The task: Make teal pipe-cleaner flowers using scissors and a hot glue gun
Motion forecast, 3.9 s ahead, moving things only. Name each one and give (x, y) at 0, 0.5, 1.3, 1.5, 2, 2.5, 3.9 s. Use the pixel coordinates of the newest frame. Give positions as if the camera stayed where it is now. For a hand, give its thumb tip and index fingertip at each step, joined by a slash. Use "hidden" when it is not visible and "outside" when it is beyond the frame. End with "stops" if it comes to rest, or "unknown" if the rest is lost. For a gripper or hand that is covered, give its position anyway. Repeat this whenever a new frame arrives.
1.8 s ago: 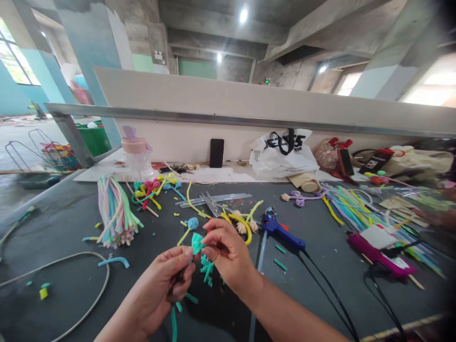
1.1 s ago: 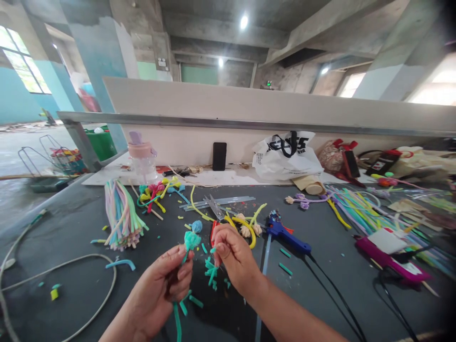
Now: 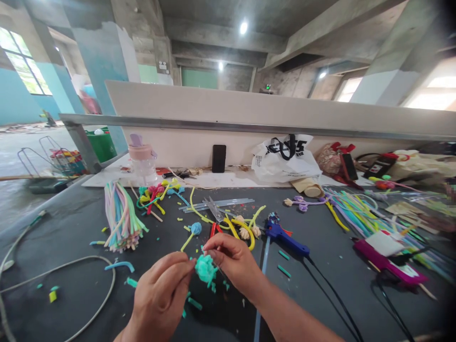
teal pipe-cleaner flower with stem: (206, 269) (200, 269) (198, 250) (199, 252) (199, 248) (202, 248) (187, 242)
short teal pipe-cleaner piece: (203, 249) hidden hidden hidden hidden hidden (200, 260)
left hand: (187, 274)/(199, 269) (195, 273)/(202, 272) (202, 263)/(198, 278) (204, 264)/(198, 283) (198, 258)/(197, 274) (198, 254)/(195, 264) (183, 250)/(183, 265)
right hand: (206, 253)/(203, 254) (207, 269)/(203, 263) (207, 260)/(208, 259) (204, 259)/(208, 258) (207, 258)/(211, 254) (210, 247)/(214, 250) (204, 260)/(203, 265)

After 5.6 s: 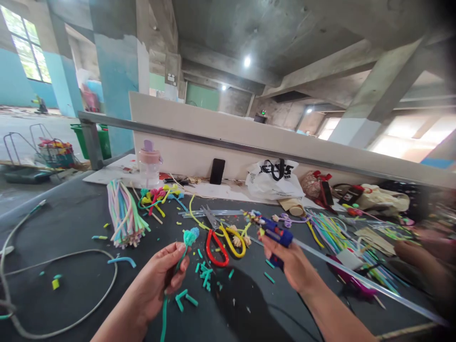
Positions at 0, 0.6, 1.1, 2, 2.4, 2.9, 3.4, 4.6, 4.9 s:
blue hot glue gun: (276, 234) (226, 276) (223, 275) (228, 276) (226, 274) (223, 273) (234, 268) (265, 242) (265, 242)
short teal pipe-cleaner piece: (231, 275) hidden hidden hidden hidden hidden hidden (232, 277) (227, 257)
right hand: (264, 240)/(262, 243) (215, 287)/(224, 288) (213, 286)/(223, 289) (217, 284)/(224, 280) (215, 284)/(225, 286) (215, 284)/(224, 283) (228, 274)/(233, 267) (235, 275)/(232, 278) (232, 258)/(228, 262)

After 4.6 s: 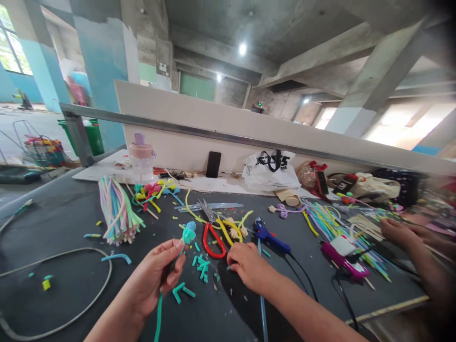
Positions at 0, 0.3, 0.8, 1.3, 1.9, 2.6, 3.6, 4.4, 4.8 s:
teal pipe-cleaner flower with stem: (188, 236) (190, 238) (191, 240) (191, 241) stops
short teal pipe-cleaner piece: (229, 268) (223, 250) (198, 246) hidden hidden hidden hidden hidden hidden
right hand: (232, 265)/(230, 269) (228, 250)/(225, 254) (206, 244)/(208, 253) (208, 247)/(207, 254) (206, 246)/(204, 251) (199, 242)/(201, 240) (197, 245)/(196, 234) (235, 234)/(233, 235) (268, 266)/(267, 267)

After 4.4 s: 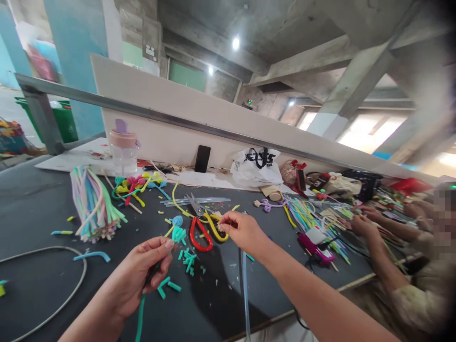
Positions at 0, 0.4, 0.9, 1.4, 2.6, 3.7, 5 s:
teal pipe-cleaner flower with stem: (178, 236) (180, 237) (183, 242) stops
left hand: (175, 241)/(165, 258) (177, 242)/(168, 257) (182, 245)/(173, 260) (183, 248)/(172, 265) (182, 249)/(175, 264) (181, 246)/(171, 263) (181, 244)/(172, 263)
right hand: (223, 226)/(220, 227) (251, 256)/(251, 256) (232, 240)/(225, 240) (204, 242)/(198, 249) (193, 244)/(189, 247) (194, 233)/(187, 237) (191, 240)/(186, 242)

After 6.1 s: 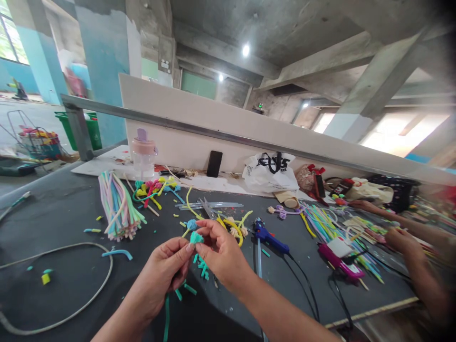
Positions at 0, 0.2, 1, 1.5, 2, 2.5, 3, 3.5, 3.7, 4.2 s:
blue hot glue gun: (263, 233) (263, 233) (263, 233) (262, 233) (258, 229) (267, 235) (267, 235) (265, 234) (265, 231) (252, 248)
short teal pipe-cleaner piece: hidden hidden hidden hidden hidden hidden (220, 256) (225, 279) stops
left hand: (195, 244)/(185, 264) (195, 243)/(186, 262) (191, 241)/(191, 253) (190, 242)/(189, 254) (198, 244)/(195, 258) (200, 247)/(191, 263) (198, 243)/(189, 256) (194, 241)/(188, 250) (193, 240)/(189, 248) (196, 241)/(189, 258)
right hand: (196, 248)/(196, 225) (196, 247)/(196, 221) (266, 242)/(258, 223) (271, 247)/(263, 226) (251, 232)/(244, 219) (212, 237)/(209, 238) (215, 259)/(220, 260) (276, 250)/(266, 228) (274, 246)/(267, 225) (243, 253)/(246, 248)

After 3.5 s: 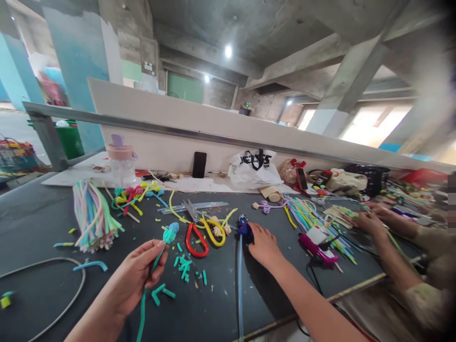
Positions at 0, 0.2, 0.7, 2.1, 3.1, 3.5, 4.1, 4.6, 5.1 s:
blue hot glue gun: (245, 229) (246, 226) (222, 244) (189, 265) (189, 263) (189, 266) (228, 229) (241, 228) (240, 228)
left hand: (168, 243)/(164, 253) (167, 242)/(164, 251) (170, 243)/(164, 260) (169, 242)/(163, 257) (167, 243)/(162, 257) (168, 243)/(162, 256) (165, 243)/(162, 254) (169, 244)/(163, 259) (173, 246)/(166, 262)
right hand: (257, 243)/(249, 224) (256, 240)/(249, 221) (219, 250)/(222, 244) (195, 270)/(197, 270) (189, 268)/(196, 266) (189, 272)/(196, 269) (237, 237)/(232, 227) (247, 238)/(245, 231) (248, 237)/(244, 224)

